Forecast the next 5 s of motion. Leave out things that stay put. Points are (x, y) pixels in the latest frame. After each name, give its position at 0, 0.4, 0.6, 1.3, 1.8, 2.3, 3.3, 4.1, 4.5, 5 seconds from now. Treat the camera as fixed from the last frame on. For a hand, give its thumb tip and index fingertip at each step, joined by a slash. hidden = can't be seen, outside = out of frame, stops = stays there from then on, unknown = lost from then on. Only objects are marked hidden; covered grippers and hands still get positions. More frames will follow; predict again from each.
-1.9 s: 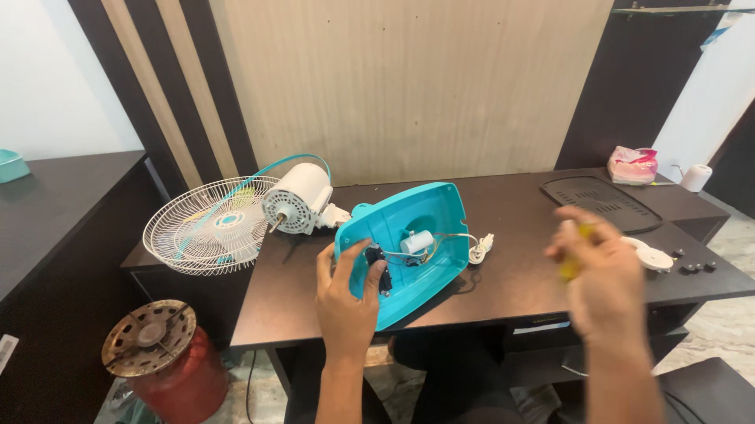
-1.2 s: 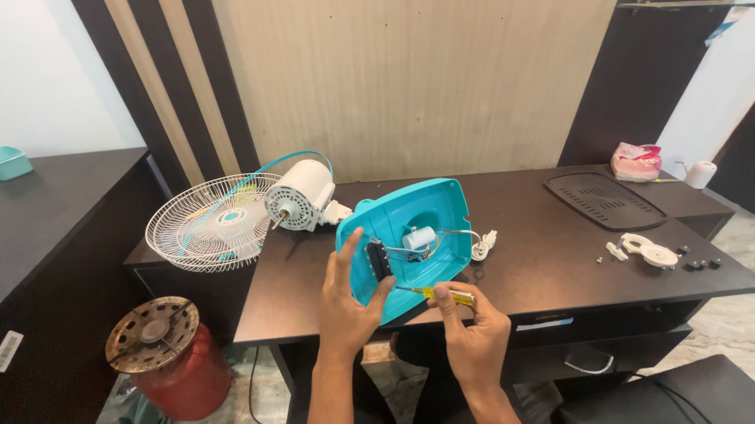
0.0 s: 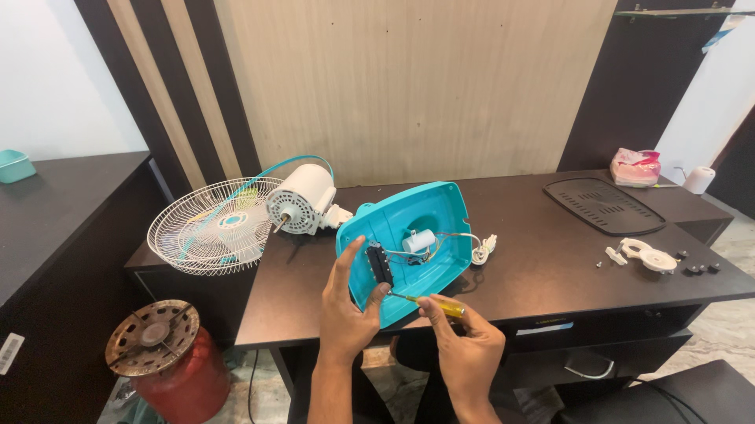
yellow-handled screwdriver: (429, 304) (426, 310) (425, 310) (419, 310) stops
right hand: (425, 304)/(430, 295) (414, 308)/(423, 299) (412, 310)/(419, 301) (414, 315)/(429, 304) (416, 316)/(434, 297) (427, 312)/(430, 299) (414, 324)/(422, 305) (417, 322)/(428, 302) stops

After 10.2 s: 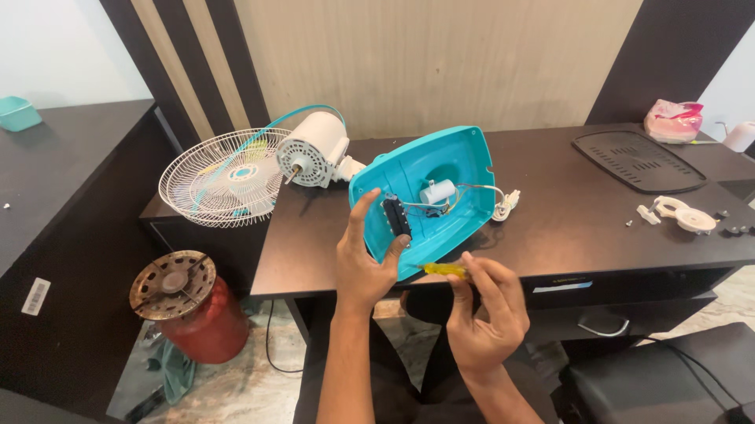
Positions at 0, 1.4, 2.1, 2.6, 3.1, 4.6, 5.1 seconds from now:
right hand: (453, 270)/(467, 255) (462, 270)/(477, 271) (459, 273)/(474, 274) (440, 277)/(446, 270) (453, 270)/(464, 257) (450, 275)/(457, 262) (450, 278)/(453, 266)

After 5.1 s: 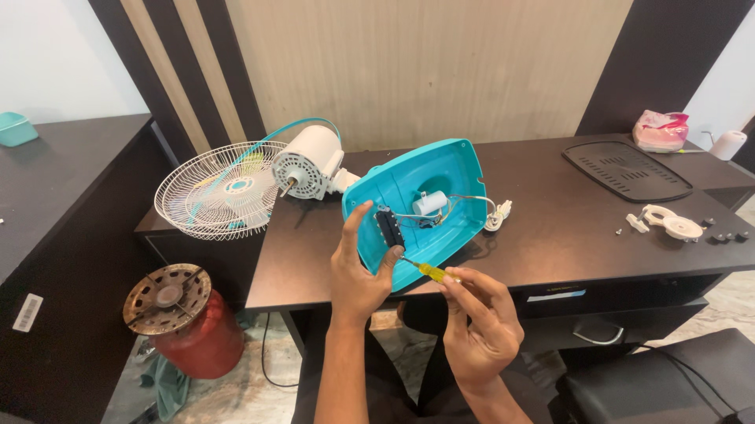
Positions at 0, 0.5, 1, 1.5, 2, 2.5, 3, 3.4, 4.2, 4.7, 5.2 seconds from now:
yellow-handled screwdriver: (429, 271) (431, 272) (433, 275) (428, 275) (478, 292) (474, 269) (471, 251) (594, 237) (665, 237) (649, 238) (685, 237)
right hand: (443, 286)/(446, 275) (442, 286)/(446, 280) (444, 287)/(463, 279) (439, 288)/(446, 272) (486, 279)/(479, 263) (405, 262)/(406, 249) (449, 240)/(450, 234) (567, 214)/(566, 223) (636, 233)/(644, 229) (619, 240)/(631, 236) (658, 215)/(680, 214)

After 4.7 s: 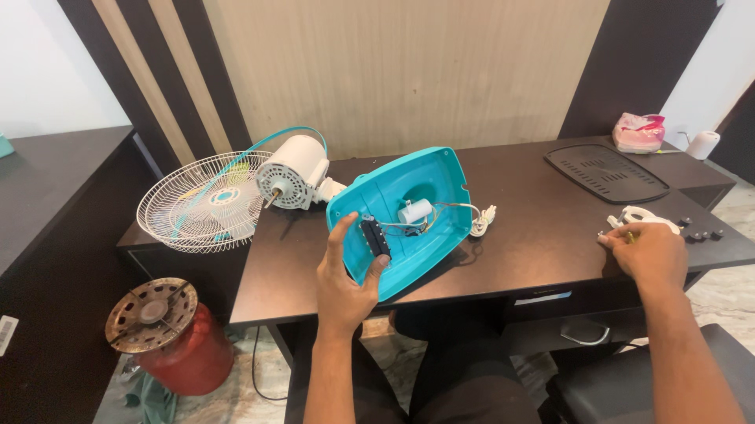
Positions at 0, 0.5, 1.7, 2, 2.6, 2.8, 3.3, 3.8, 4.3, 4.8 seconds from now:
yellow-handled screwdriver: (630, 238) (664, 237) (423, 268) (423, 268) (422, 270) (421, 271) (415, 276) (427, 275) (461, 270) (451, 273)
black push-button switch block: (375, 238) (376, 238) (372, 239) (375, 241) (375, 242) (376, 243) (378, 248) (382, 245) (414, 231) (397, 263)
left hand: (391, 257)/(354, 213) (390, 256)/(353, 214) (385, 255)/(348, 213) (370, 247)/(350, 213) stops
right hand: (602, 242)/(613, 237) (637, 216)/(659, 215) (387, 261)/(393, 255) (385, 260)/(386, 257) (386, 263)/(388, 259) (387, 264)/(388, 261) (373, 273)/(388, 257) (383, 265)/(389, 256) (419, 257)/(423, 247) (412, 274)/(416, 258)

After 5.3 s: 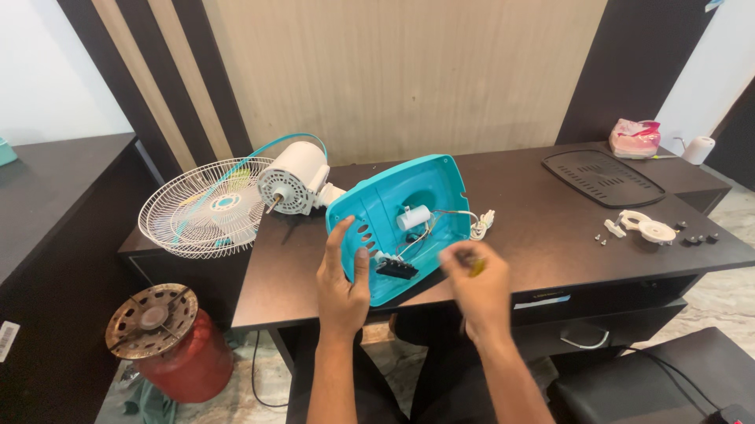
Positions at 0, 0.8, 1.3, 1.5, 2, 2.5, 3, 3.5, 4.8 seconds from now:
yellow-handled screwdriver: (477, 266) (469, 235) (456, 232) (455, 232) (455, 234) (448, 232) stops
left hand: (365, 246)/(351, 218) (353, 248)/(331, 214) (356, 246)/(340, 226) (355, 247)/(343, 231) (355, 247)/(344, 232) (356, 246)/(344, 231) (356, 247)/(345, 231) (356, 246)/(344, 230) (419, 204)/(419, 149)
right hand: (439, 257)/(442, 252) (480, 230)/(483, 230) (456, 229)/(462, 229) (457, 230)/(463, 229) (452, 233)/(460, 229) (445, 240)/(463, 222) (447, 240)/(461, 224) (443, 243)/(455, 222) (454, 240)/(465, 219)

